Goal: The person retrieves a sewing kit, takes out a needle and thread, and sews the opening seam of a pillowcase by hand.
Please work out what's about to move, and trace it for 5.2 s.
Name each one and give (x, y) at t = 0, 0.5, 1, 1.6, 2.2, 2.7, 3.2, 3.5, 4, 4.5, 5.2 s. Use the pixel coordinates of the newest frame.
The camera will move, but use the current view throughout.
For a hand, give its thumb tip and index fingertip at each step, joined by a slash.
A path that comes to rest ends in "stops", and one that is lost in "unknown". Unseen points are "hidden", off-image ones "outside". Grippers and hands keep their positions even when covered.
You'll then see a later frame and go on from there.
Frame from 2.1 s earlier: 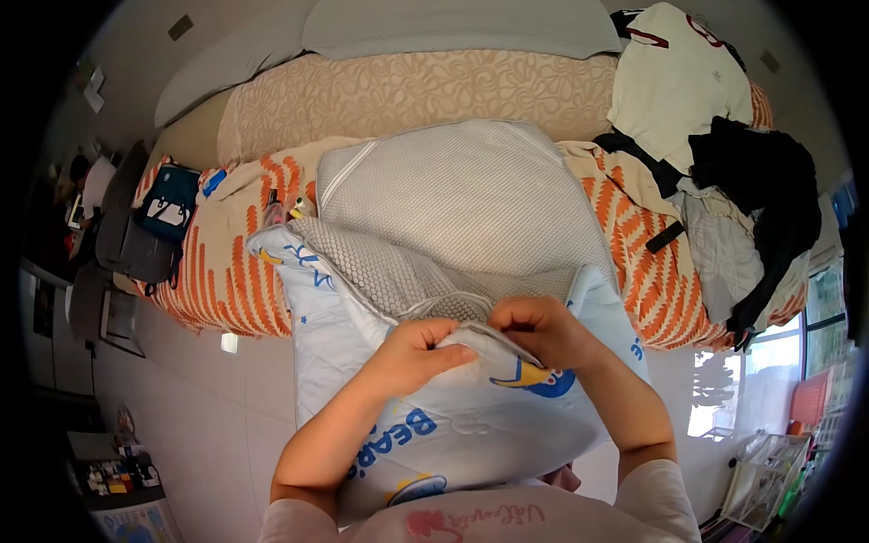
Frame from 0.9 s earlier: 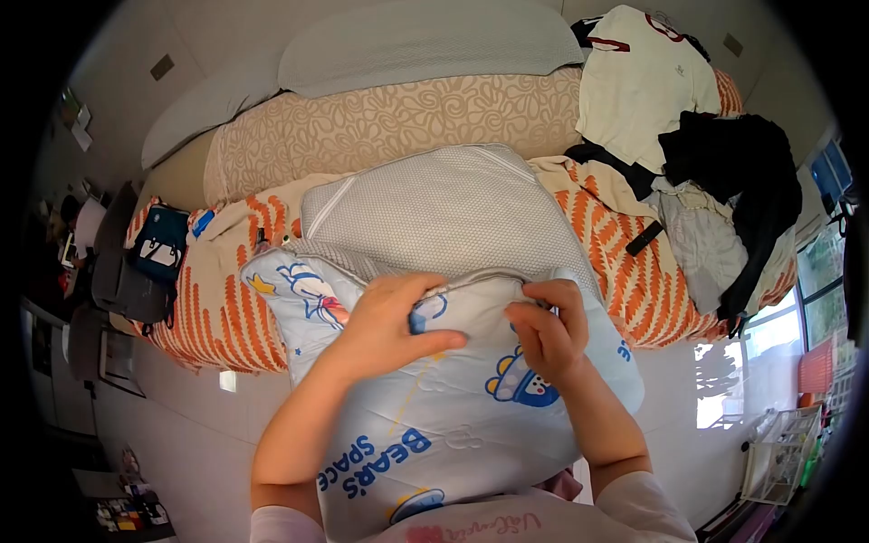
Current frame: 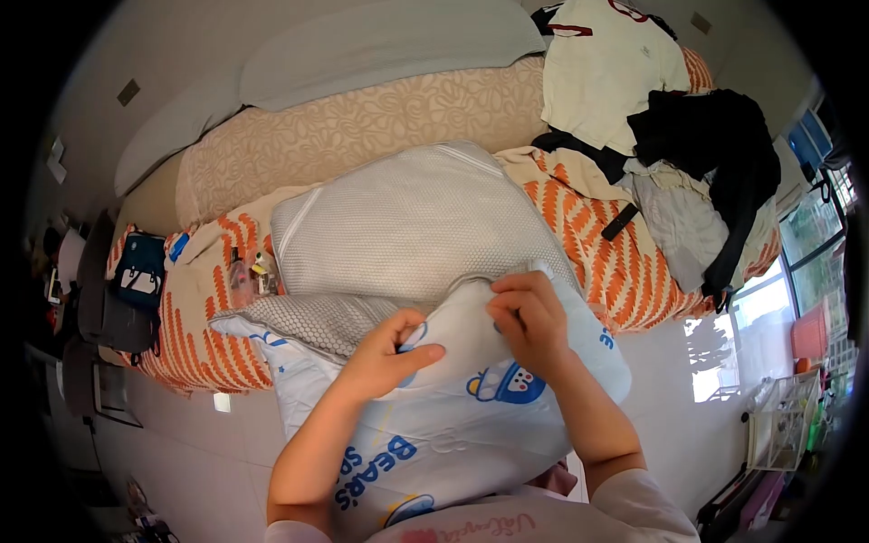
light blue bear-print cover with grey mesh backing: (437, 337) (442, 336) (459, 332) (452, 334) (448, 338) (443, 341) (438, 339) (440, 341) (437, 339) (431, 342) (429, 345)
sewing needle with white thread: (489, 305) (471, 342) (555, 366) (718, 370) hidden hidden (469, 389) (463, 392) hidden hidden (463, 413)
left hand: (442, 349)/(437, 332) (462, 370)/(451, 341) (482, 383)/(482, 356) (475, 397)/(474, 363) (453, 421)/(461, 390) (460, 411)/(463, 377) (448, 386)/(452, 350) (449, 386)/(456, 353) (452, 425)/(455, 407) (455, 433)/(457, 421) (463, 441)/(466, 439)
right hand: (495, 308)/(500, 302) (483, 349)/(482, 342) (572, 386)/(573, 388) (721, 370)/(717, 379) (724, 463)/(720, 464) (653, 370)/(651, 358) (481, 404)/(479, 397) (477, 403)/(472, 399) (478, 427)/(473, 422) (481, 439)/(476, 425) (477, 423)/(474, 414)

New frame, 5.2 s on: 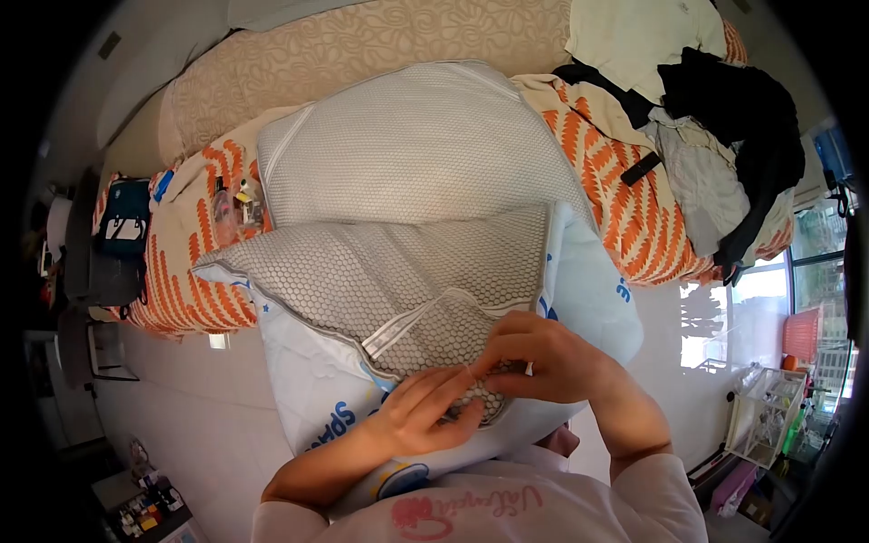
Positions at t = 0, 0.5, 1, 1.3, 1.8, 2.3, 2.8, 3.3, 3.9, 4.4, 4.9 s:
sewing needle with white thread: (474, 373) (506, 324) (482, 345) (475, 349) (475, 348) (473, 344) (474, 342) (470, 351) (480, 346) (481, 354) (471, 350)
left hand: (470, 404)/(475, 404) (462, 413)/(458, 379) (465, 344)/(452, 314) (461, 349)/(452, 320) (467, 355)/(464, 335) (461, 349)/(476, 349) (463, 351)/(473, 352) (461, 352)/(463, 353) (446, 346)/(455, 353) (436, 332)/(445, 337) (450, 375)/(449, 379)
right hand: (490, 387)/(487, 375) (512, 316)/(510, 320) (496, 348)/(490, 342) (488, 350)/(482, 344) (485, 346)/(481, 341) (483, 340)/(478, 339) (479, 334)/(477, 340) (476, 357)/(471, 358) (490, 341)/(486, 343) (490, 354)/(488, 315) (486, 348)/(473, 325)

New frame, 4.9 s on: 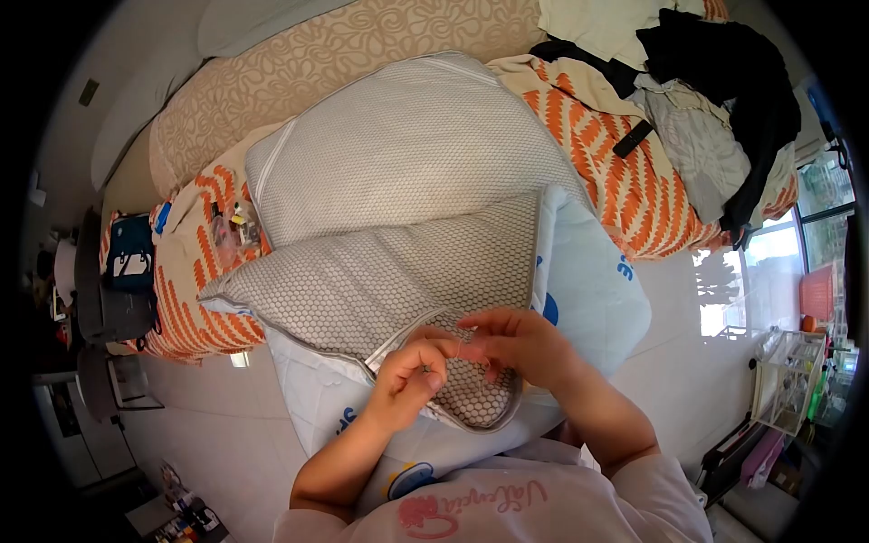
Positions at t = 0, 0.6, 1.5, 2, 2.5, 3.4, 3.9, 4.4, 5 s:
light blue bear-print cover with grey mesh backing: (433, 280) (433, 280) (429, 289) (423, 289) (421, 288) (436, 304) (431, 299) (432, 297) (425, 283)
sewing needle with white thread: (459, 349) (489, 263) (702, 31) hidden hidden (466, 317) (458, 276) hidden hidden
left hand: (438, 377)/(437, 381) (435, 363)/(439, 370) (457, 432)/(447, 411) (454, 427)/(459, 419) (450, 428)/(462, 428) (452, 374)/(447, 351) (433, 326)/(436, 316) (444, 330)/(415, 290) (413, 293)/(376, 254)
right hand: (475, 345)/(462, 322) (503, 241)/(500, 251) (733, 18)/(719, 13) unknown

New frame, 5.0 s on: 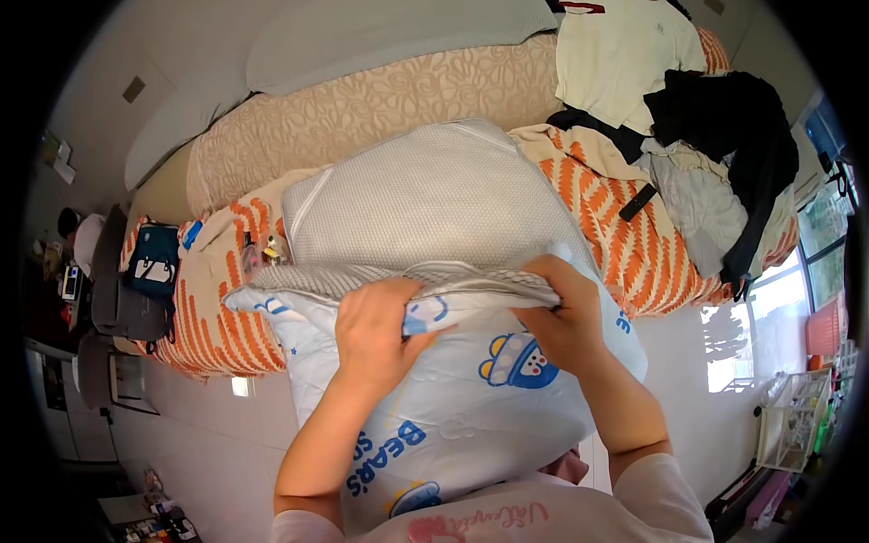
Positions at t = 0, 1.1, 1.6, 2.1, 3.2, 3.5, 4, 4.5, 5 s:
sewing needle with white thread: hidden (488, 362) (493, 389) (482, 368) (491, 344) (494, 337) (702, 411) (754, 426) (488, 373)
left hand: (439, 328)/(414, 293) (462, 403)/(476, 404) (464, 416)/(472, 414) (464, 401)/(464, 384) (471, 360)/(466, 355) (451, 320)/(465, 318) (437, 281)/(451, 280) (409, 275)/(424, 272) (436, 308)/(449, 302)
right hand: (509, 307)/(516, 281) (538, 373)/(497, 352) (518, 401)/(508, 388) (502, 377)/(490, 371) (500, 356)/(476, 336) (505, 339)/(500, 323) (665, 396)/(656, 398) (757, 428)/(754, 421) (503, 373)/(501, 363)

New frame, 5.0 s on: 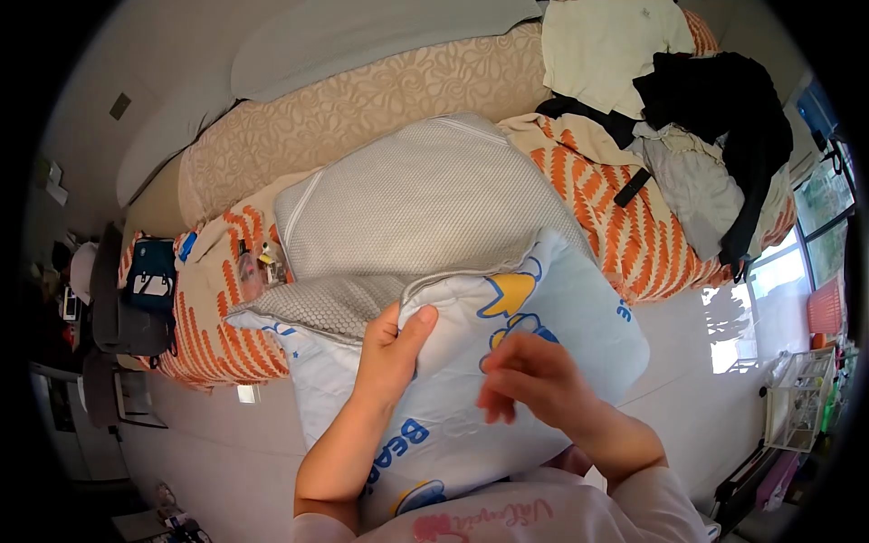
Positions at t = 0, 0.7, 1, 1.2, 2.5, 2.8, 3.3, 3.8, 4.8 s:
light blue bear-print cover with grey mesh backing: (445, 323) (445, 318) (442, 317) (437, 321) (405, 334) (408, 335) (413, 338) (422, 333) (424, 336)
sewing needle with white thread: (485, 372) (464, 347) (486, 356) (527, 358) hidden hidden hidden hidden (440, 401)
left hand: (429, 309)/(442, 301) (448, 349)/(434, 332) (452, 373)/(447, 357) (453, 389)/(457, 388) (414, 341)/(428, 334) (428, 340)/(440, 328) (436, 316)/(434, 298) (448, 319)/(451, 311) (446, 438)/(447, 445)
right hand: (500, 371)/(498, 362) (472, 348)/(473, 347) (471, 363)/(488, 358) (518, 375)/(529, 359) (748, 368)/(748, 379) (746, 313)/(747, 310) (457, 301)/(472, 304) (471, 288)/(485, 315) (490, 409)/(453, 399)

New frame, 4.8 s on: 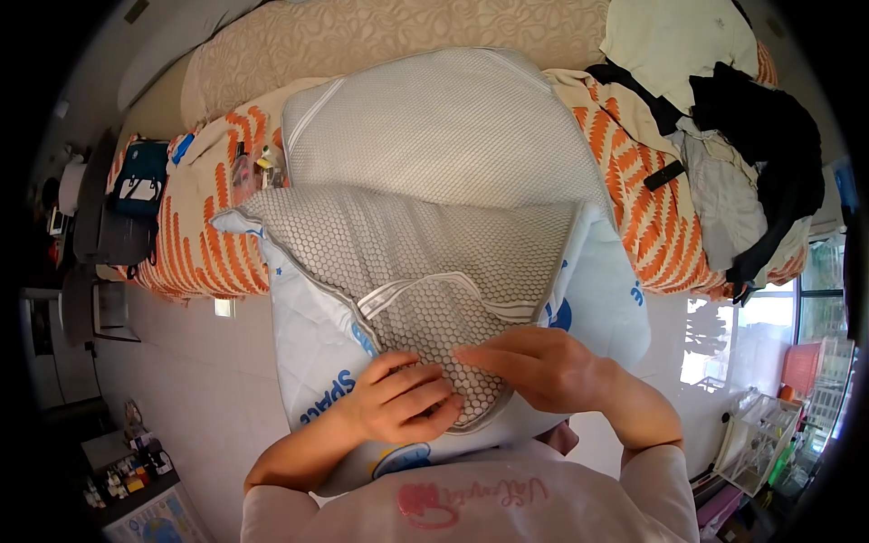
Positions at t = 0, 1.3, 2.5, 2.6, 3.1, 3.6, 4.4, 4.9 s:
light blue bear-print cover with grey mesh backing: (445, 271) (439, 273) (448, 263) (445, 262) (445, 260) (446, 259) (447, 258) (464, 261)
sewing needle with white thread: (454, 354) (446, 369) (474, 247) (468, 248) (576, 218) (757, 328) (736, 338) (455, 248)
left hand: (448, 397)/(450, 407) (432, 384)/(443, 368) (447, 226)/(464, 224) (449, 234)/(465, 228) (443, 212)/(457, 206) (428, 196)/(444, 196) (415, 203)/(432, 201) (419, 218)/(436, 214)
right hand: (507, 372)/(473, 355) (471, 376)/(461, 370) (487, 255)/(493, 239) (485, 251)/(490, 235) (634, 239)/(623, 234) (761, 348)/(756, 347) (751, 346)/(744, 348) (470, 256)/(457, 264)

